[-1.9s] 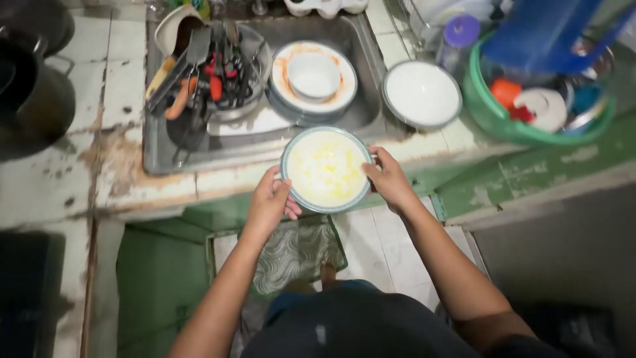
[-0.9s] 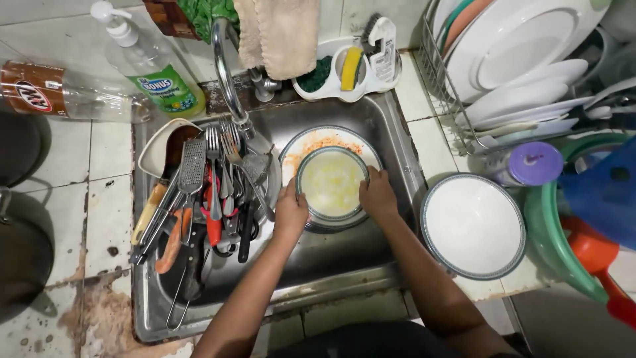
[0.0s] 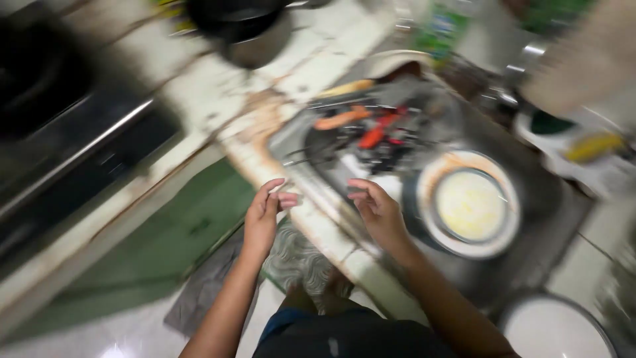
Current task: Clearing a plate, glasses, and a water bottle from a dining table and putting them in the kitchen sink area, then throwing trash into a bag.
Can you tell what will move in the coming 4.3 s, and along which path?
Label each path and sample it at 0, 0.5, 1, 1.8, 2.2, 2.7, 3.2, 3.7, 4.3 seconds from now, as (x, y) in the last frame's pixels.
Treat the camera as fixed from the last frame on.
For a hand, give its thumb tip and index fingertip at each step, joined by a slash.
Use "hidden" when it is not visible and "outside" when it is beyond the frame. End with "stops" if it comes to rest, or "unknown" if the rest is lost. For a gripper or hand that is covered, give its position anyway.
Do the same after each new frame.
left hand: (275, 194)/(284, 181) outside outside outside outside outside outside outside outside
right hand: (357, 199)/(353, 183) (142, 344)/(132, 320) outside outside outside outside outside outside outside

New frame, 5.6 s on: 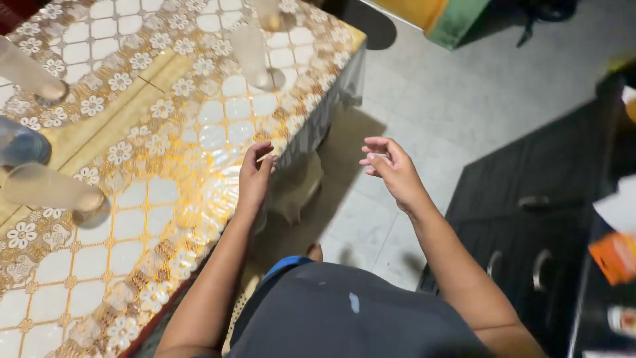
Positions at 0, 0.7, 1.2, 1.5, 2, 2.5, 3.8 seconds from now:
translucent plastic cup: (251, 55) (251, 55) (255, 52) (247, 41) (299, 235) outside hidden
translucent plastic cup: (268, 13) (268, 13) (274, 9) (268, 17) (266, 148) (251, 349) outside
left hand: (270, 156)/(269, 145) (274, 104)/(238, 103) (276, 79)/(244, 91) (271, 73)/(239, 80) (306, 224)/(282, 250) outside outside
right hand: (371, 155)/(367, 142) (296, 32)/(297, 18) (275, 30)/(270, 11) (272, 42)/(262, 17) (292, 166)/(254, 149) (293, 348)/(241, 354) outside

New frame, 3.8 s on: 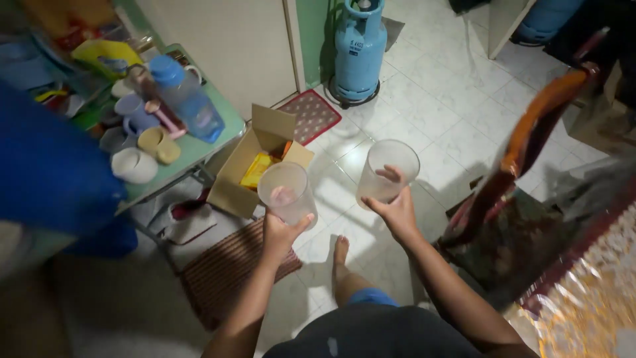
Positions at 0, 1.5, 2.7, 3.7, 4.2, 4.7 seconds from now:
translucent plastic cup: (287, 194) outside outside outside outside outside
translucent plastic cup: (388, 173) outside outside outside outside outside
left hand: (311, 219)/(285, 189) outside outside outside outside outside
right hand: (363, 200)/(387, 166) outside outside outside outside outside

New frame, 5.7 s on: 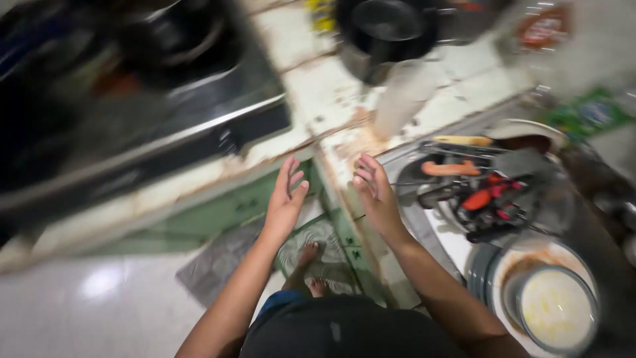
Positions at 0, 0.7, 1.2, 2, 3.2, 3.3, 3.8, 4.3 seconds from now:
left hand: (306, 184)/(291, 158) outside outside outside outside outside outside outside
right hand: (357, 180)/(364, 157) outside outside outside outside outside outside outside

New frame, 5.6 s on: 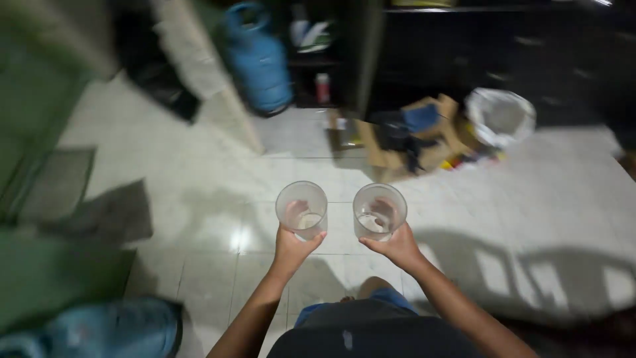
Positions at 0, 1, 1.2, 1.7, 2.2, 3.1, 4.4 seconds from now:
translucent plastic cup: (302, 210) outside outside outside outside outside outside
translucent plastic cup: (379, 212) (53, 119) (3, 108) outside outside outside outside
left hand: (324, 234)/(299, 200) (37, 155)/outside outside outside outside outside outside
right hand: (362, 241)/(378, 200) (80, 142)/(59, 117) (33, 130)/(13, 108) outside outside outside outside

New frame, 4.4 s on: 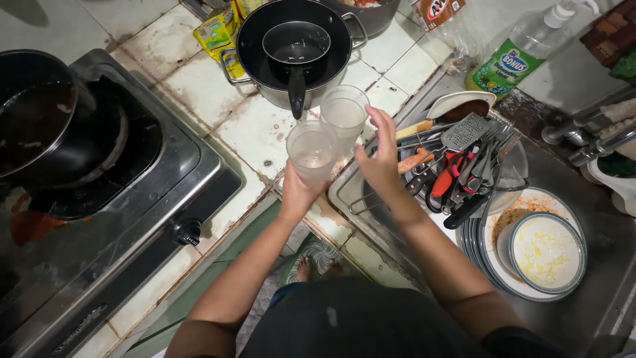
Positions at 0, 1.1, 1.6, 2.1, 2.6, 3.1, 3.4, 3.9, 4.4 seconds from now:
translucent plastic cup: (312, 153) (324, 137) (324, 137) hidden hidden hidden hidden hidden hidden
left hand: (330, 180)/(304, 153) (322, 177)/(293, 150) (231, 272)/(206, 256) outside outside outside outside outside unknown
right hand: (356, 146)/(367, 108) (364, 160)/(385, 132) (246, 254)/(236, 235) outside outside outside outside outside unknown

